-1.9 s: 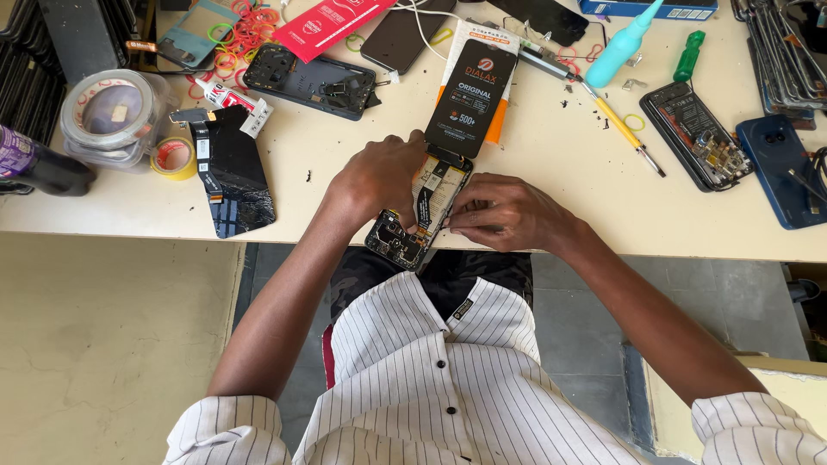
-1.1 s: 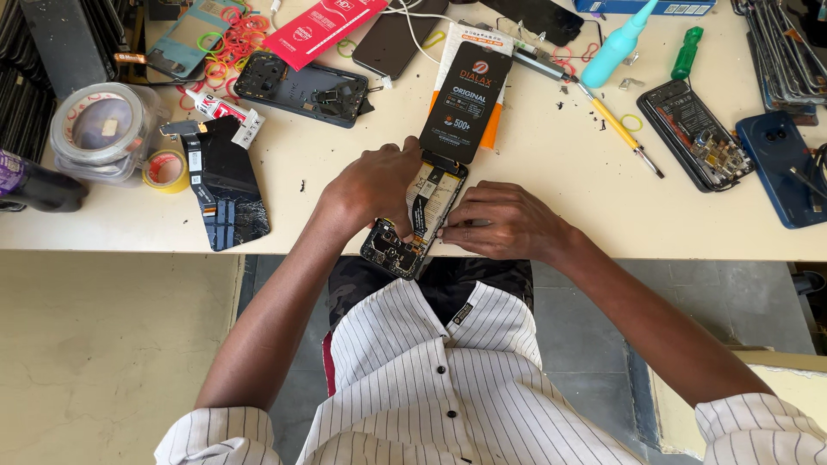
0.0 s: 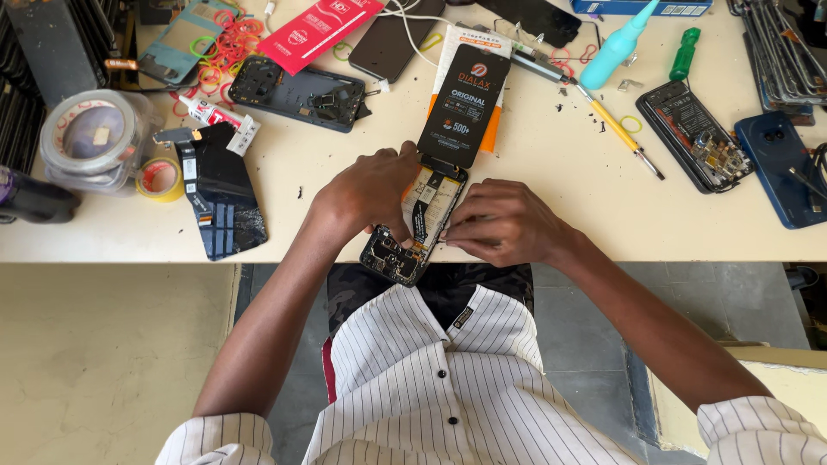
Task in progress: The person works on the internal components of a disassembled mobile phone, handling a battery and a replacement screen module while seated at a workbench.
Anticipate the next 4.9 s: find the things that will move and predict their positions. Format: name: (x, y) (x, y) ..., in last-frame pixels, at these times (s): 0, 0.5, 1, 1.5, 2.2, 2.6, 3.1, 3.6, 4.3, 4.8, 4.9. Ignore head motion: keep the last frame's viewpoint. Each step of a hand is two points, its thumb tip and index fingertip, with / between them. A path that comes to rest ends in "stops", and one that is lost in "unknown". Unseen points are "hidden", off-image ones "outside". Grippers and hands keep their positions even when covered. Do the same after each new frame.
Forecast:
white and orange screen packaging box: (467, 92) (469, 88) (472, 71) (474, 67) (468, 88) (470, 88) (468, 88) (471, 82) (468, 85) stops
left hand: (407, 248)/(406, 168) (435, 75)/(430, 66) (447, 77)/(448, 44) (452, 77)/(460, 52) (444, 84)/(446, 71) (449, 88)/(449, 74) (449, 87)/(449, 73) (452, 80)/(449, 57) (446, 87)/(444, 68) stops
right hand: (456, 245)/(449, 238) (504, 94)/(505, 60) (504, 87)/(517, 60) (522, 76)/(528, 49) (504, 86)/(508, 76) (503, 90)/(501, 72) (509, 91)/(503, 70) (513, 91)/(512, 70) (501, 95)/(491, 76) (493, 130)/(460, 144) (503, 120)/(468, 131)

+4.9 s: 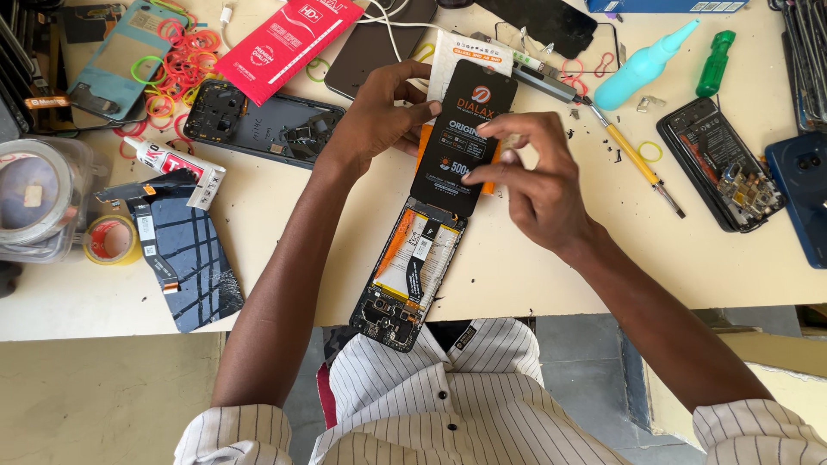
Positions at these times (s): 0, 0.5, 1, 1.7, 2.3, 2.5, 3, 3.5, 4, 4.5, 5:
black Dialax replacement phone screen: (464, 139) (462, 140) (463, 139) (463, 139) (469, 132) (472, 129) stops
white and orange screen packaging box: (465, 114) (465, 114) (466, 113) (466, 114) (473, 102) (478, 100) (481, 103) (471, 108) (471, 108) (477, 103) (478, 102)
left hand: (439, 107)/(435, 74) (439, 107)/(433, 75) (440, 107)/(436, 74) (439, 109)/(433, 74) (448, 113)/(446, 55) (450, 116)/(451, 51) (447, 116)/(460, 62) (440, 108)/(446, 62) (442, 112)/(450, 63) stops
right hand: (509, 159)/(469, 176) (499, 168)/(459, 185) (499, 189)/(451, 201) (521, 150)/(486, 142) (518, 127)/(535, 76) (514, 129)/(542, 70) (512, 126)/(545, 69) (484, 159)/(530, 62) (448, 194)/(539, 74) (483, 148)/(546, 60) (512, 124)/(543, 58)

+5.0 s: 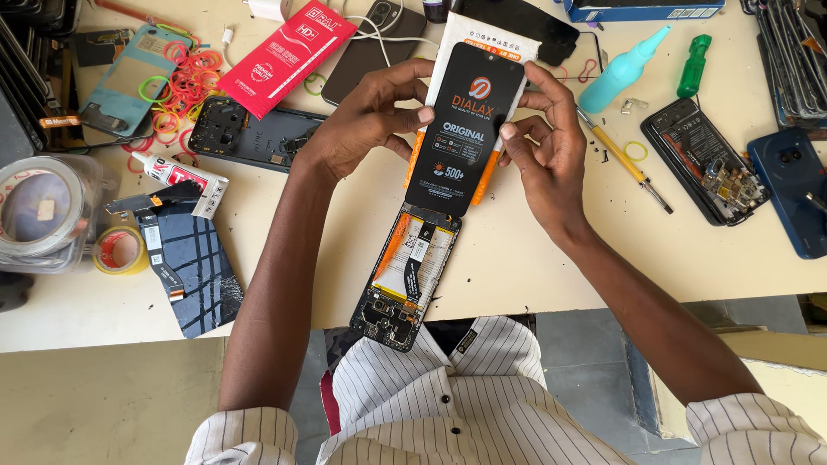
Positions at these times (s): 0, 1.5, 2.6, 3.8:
black Dialax replacement phone screen: (464, 130) (482, 134) (454, 161) (458, 155)
white and orange screen packaging box: (469, 110) (495, 112) (454, 144) (459, 141)
left hand: (436, 118)/(447, 73) (437, 132)/(455, 95) (416, 135)/(405, 102) (396, 310)/(387, 208)
right hand: (503, 130)/(530, 68) (536, 128)/(559, 89) (494, 151)/(489, 135) (453, 299)/(439, 298)

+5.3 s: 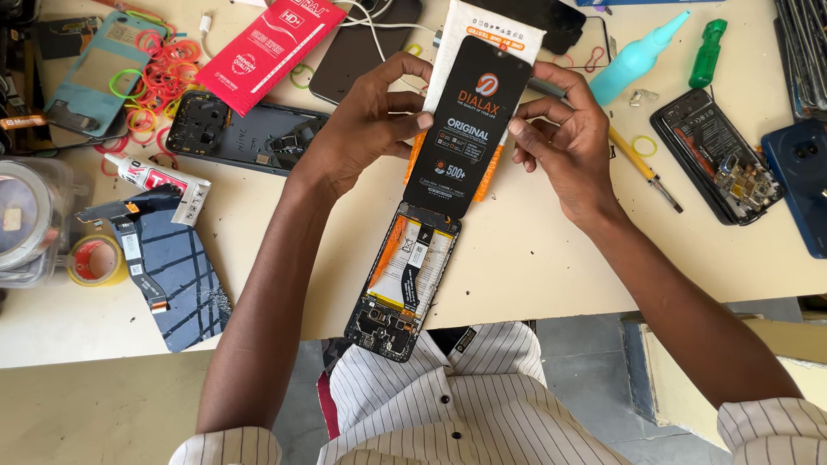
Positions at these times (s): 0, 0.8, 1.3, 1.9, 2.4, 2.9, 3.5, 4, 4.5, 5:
black Dialax replacement phone screen: (467, 128) (482, 129) (477, 131) (464, 145) (470, 186) (470, 186) (470, 186) (470, 186) (463, 131) (465, 129)
white and orange screen packaging box: (472, 102) (492, 103) (481, 112) (461, 138) (467, 177) (467, 177) (467, 177) (467, 177) (461, 125) (463, 123)
left hand: (437, 125)/(438, 85) (438, 128)/(447, 87) (442, 120)/(441, 93) (429, 124)/(422, 110) (397, 289)/(391, 208) (392, 316)/(383, 231) (396, 322)/(381, 231) (400, 157)/(380, 140) (434, 107)/(433, 69) (443, 123)/(454, 91)
right hand: (510, 127)/(532, 70) (523, 132)/(531, 101) (517, 128)/(513, 104) (511, 134)/(501, 130) (477, 282)/(472, 276) (456, 317)/(444, 314) (449, 321)/(434, 317) (498, 186)/(495, 177) (515, 112)/(530, 55) (517, 121)/(540, 62)

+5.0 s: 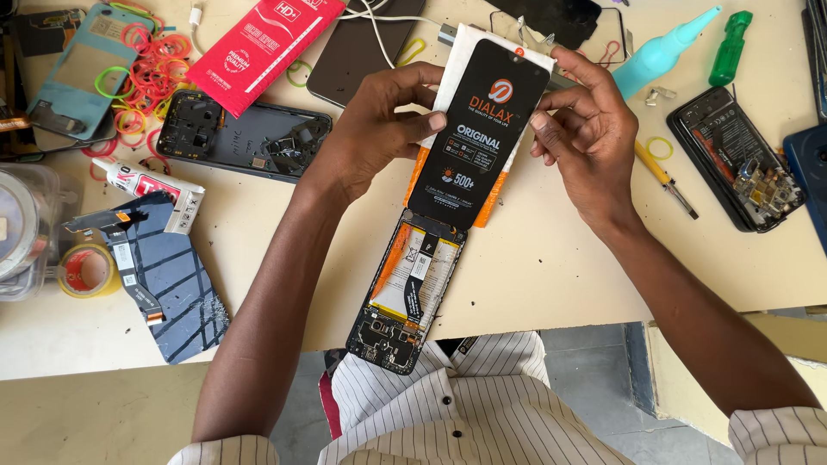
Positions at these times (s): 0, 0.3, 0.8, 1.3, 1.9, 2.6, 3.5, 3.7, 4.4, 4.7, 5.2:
black Dialax replacement phone screen: (477, 134) (477, 139) (475, 140) (476, 136) (487, 133) (496, 134) (503, 111) (512, 99) (504, 108) (494, 127) (485, 145)
white and orange screen packaging box: (476, 127) (476, 133) (474, 134) (475, 129) (485, 125) (494, 126) (500, 106) (508, 94) (500, 103) (491, 122) (482, 137)
right hand: (532, 117)/(558, 52) (531, 121)/(561, 55) (535, 164)/(480, 180) (560, 126)/(525, 76) (561, 131)/(524, 110) (505, 150)/(524, 95) (476, 148)/(491, 33) (483, 151)/(495, 17) (484, 185)/(527, 6) (468, 194)/(509, 28) (449, 170)/(491, 33)

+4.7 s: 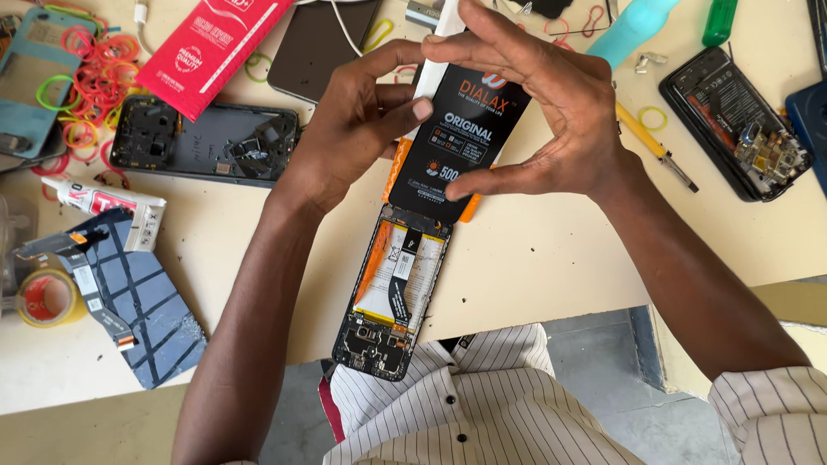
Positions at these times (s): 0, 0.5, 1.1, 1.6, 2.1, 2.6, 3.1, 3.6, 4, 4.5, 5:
left hand: (437, 109)/(439, 65) (441, 111)/(446, 59) (442, 110)/(442, 64) (431, 115)/(444, 66) (439, 108)/(442, 66) (442, 110)/(448, 70) (438, 110)/(444, 69) (436, 108)/(443, 67) (430, 102)/(437, 62) (426, 108)/(416, 63) (422, 108)/(420, 67)
right hand: (449, 195)/(479, 10) (427, 170)/(458, 17) (432, 183)/(465, 41) (417, 196)/(425, 109) (454, 205)/(469, 164) (462, 183)/(476, 142) (462, 188)/(476, 151) (477, 194)/(508, 175) (507, 141)/(505, 130) (489, 166)/(484, 157) (499, 163)/(490, 158)

